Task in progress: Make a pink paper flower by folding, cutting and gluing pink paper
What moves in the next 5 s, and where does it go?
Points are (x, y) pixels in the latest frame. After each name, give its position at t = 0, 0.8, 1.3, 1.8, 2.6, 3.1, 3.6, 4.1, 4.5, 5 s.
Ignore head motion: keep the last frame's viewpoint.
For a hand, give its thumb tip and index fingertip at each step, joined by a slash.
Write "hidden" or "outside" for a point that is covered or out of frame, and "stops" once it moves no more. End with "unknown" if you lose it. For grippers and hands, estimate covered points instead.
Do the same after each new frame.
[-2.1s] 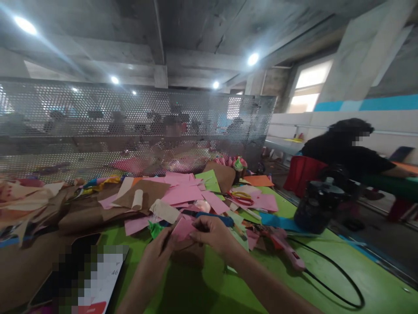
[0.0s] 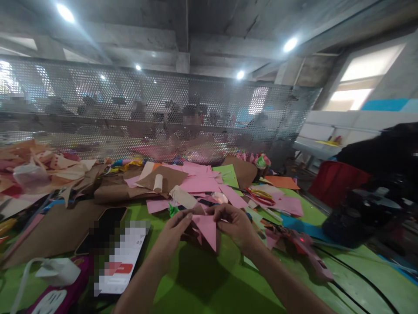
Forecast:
folded pink paper petal: (207, 229) (214, 231) hidden hidden (203, 287) (201, 283) (201, 281) (200, 276) (201, 273) (201, 272)
yellow pencil: hidden hidden hidden hidden (236, 264) (217, 294) (213, 296) (211, 292) (212, 285) (212, 286)
left hand: (195, 214)/(197, 213) (188, 229)/(192, 215) unknown
right hand: (216, 225)/(217, 220) (225, 237)/(219, 242) (238, 283)/(228, 266) (257, 226)/(252, 222) (262, 277)/(250, 269) (225, 294)/(212, 294) (218, 305)/(217, 307) (219, 290)/(220, 298) (219, 282)/(217, 285) (221, 292)/(214, 291)

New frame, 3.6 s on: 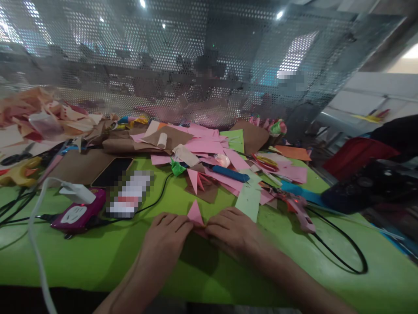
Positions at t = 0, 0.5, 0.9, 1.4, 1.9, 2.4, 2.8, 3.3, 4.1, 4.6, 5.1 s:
yellow pencil: (205, 228) (204, 225) (205, 221) (205, 222) (206, 220) (207, 225) (207, 225) (205, 226) (203, 222) (201, 222) (204, 218)
left hand: (183, 231)/(195, 226) (188, 235)/(199, 229) (193, 224)/(200, 229) (193, 224)/(201, 227) (189, 227)/(203, 224) (189, 230)/(201, 228) (187, 231)/(203, 228) (188, 232)/(200, 228) (189, 230)/(203, 219) (185, 243)/(198, 227) (197, 240)/(204, 220)
right hand: (208, 233)/(207, 234) (210, 225)/(211, 230) (212, 220)/(209, 221) (212, 227)/(206, 225) (218, 226)/(210, 227) (214, 228)/(211, 231) (216, 228)/(213, 231) (213, 231)/(209, 231) (207, 243)/(201, 226) (206, 240)/(201, 224) (211, 236)/(204, 217)

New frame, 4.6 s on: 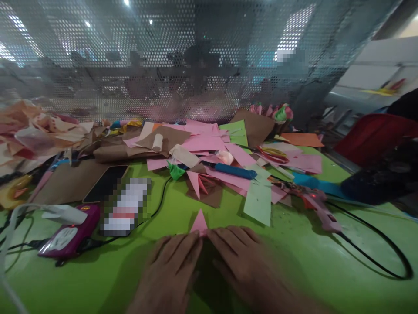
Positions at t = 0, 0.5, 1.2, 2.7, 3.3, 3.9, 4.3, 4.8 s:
folded pink paper petal: (200, 224) (201, 220) (204, 218) (203, 208) (204, 211) (203, 208) (202, 207) (201, 215)
left hand: (190, 261)/(203, 240) (203, 256)/(209, 230) (197, 238)/(209, 219) (196, 232)/(204, 207) (196, 240)/(204, 211) (197, 236)/(202, 208) (198, 239)/(203, 211) (202, 244)/(205, 213)
right hand: (214, 253)/(206, 234) (219, 249)/(209, 227) (214, 243)/(206, 222) (210, 229)/(206, 210) (211, 232)/(205, 212) (210, 230)/(205, 209) (210, 233)/(205, 210) (210, 239)/(204, 215)

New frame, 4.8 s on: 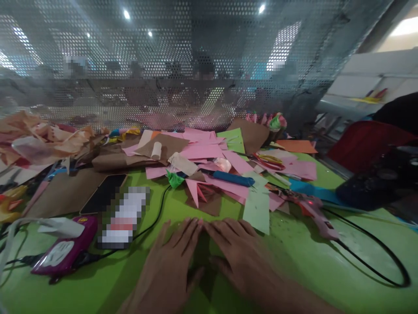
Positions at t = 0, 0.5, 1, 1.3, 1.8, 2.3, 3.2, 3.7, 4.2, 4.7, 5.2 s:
folded pink paper petal: (200, 223) (203, 216) (200, 224) (203, 227) (192, 204) (211, 213) (181, 197) (176, 207) stops
folded pink paper petal: (195, 191) (195, 191) (195, 191) (195, 191) (195, 191) (195, 191) (202, 178) (203, 191) (206, 210) (207, 232) (195, 248)
yellow pencil: hidden hidden (225, 227) (235, 232) (276, 238) hidden hidden hidden hidden (247, 276) (234, 255)
left hand: (202, 254)/(204, 222) (204, 252)/(203, 219) (182, 235)/(192, 208) (189, 227)/(209, 216) (189, 196)/(189, 198) (206, 214)/(206, 210) (173, 188)/(169, 172) (196, 204)/(199, 202) (189, 218)/(193, 212) (206, 235)/(202, 211) (175, 260)/(191, 257)
right hand: (209, 249)/(204, 223) (211, 244)/(204, 220) (223, 228)/(214, 218) (224, 226)/(220, 227) (237, 215)/(226, 205) (229, 218)/(229, 221) (208, 180)/(207, 180) (208, 204)/(205, 190) (218, 214)/(220, 212) (224, 229)/(220, 224) (225, 226)/(220, 225)

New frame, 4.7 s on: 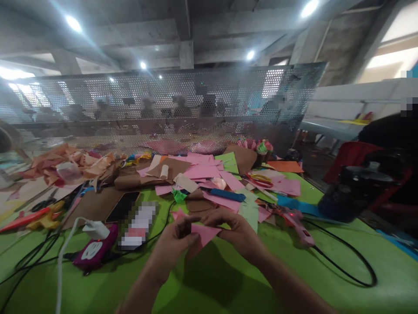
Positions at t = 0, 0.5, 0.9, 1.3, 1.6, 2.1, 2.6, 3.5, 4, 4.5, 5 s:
folded pink paper petal: (202, 236) (194, 254) (193, 255) (197, 246) (195, 246) (193, 244) (191, 240) stops
yellow pencil: (210, 229) (210, 231) (205, 233) (203, 228) (196, 241) (193, 245) (191, 242) (191, 247) (192, 245) (192, 247) (188, 244)
left hand: (200, 234)/(198, 218) (177, 259)/(189, 255) (176, 261)/(192, 258) (187, 252)/(197, 255) (186, 252)/(192, 255) (186, 258)/(190, 257) (190, 259)/(196, 256) (188, 259)/(196, 255) (188, 258)/(198, 257) (188, 259)/(198, 256) (191, 253)/(198, 253)
right hand: (212, 228)/(209, 224) (216, 231)/(213, 231) (222, 233)/(218, 233) (218, 232)/(216, 233) (206, 244)/(205, 246) (206, 251)/(203, 254) (209, 253)/(201, 253) (206, 253)/(207, 257) (206, 247)/(202, 248) (211, 256)/(202, 255) (216, 251)/(209, 256)

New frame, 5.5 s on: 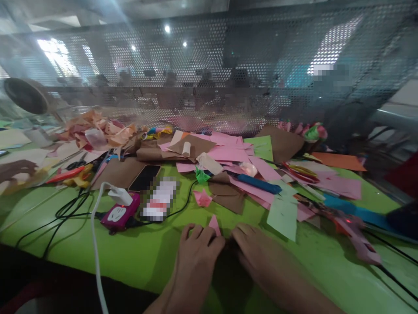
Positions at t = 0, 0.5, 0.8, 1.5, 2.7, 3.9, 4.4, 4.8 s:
yellow pencil: (229, 238) (226, 250) (225, 245) (221, 246) hidden hidden hidden hidden
left hand: (210, 241)/(222, 243) (206, 251)/(222, 254) (208, 250)/(221, 248) (211, 253)/(221, 232) (222, 252)/(223, 228) (217, 242)/(221, 221) (221, 249)/(220, 222) (221, 248)/(221, 224)
right hand: (241, 245)/(235, 249) (237, 255)/(233, 261) (233, 256)/(227, 253) (233, 265)/(221, 248) (229, 257)/(220, 235) (227, 248)/(221, 223) (226, 251)/(221, 225) (224, 253)/(221, 227)

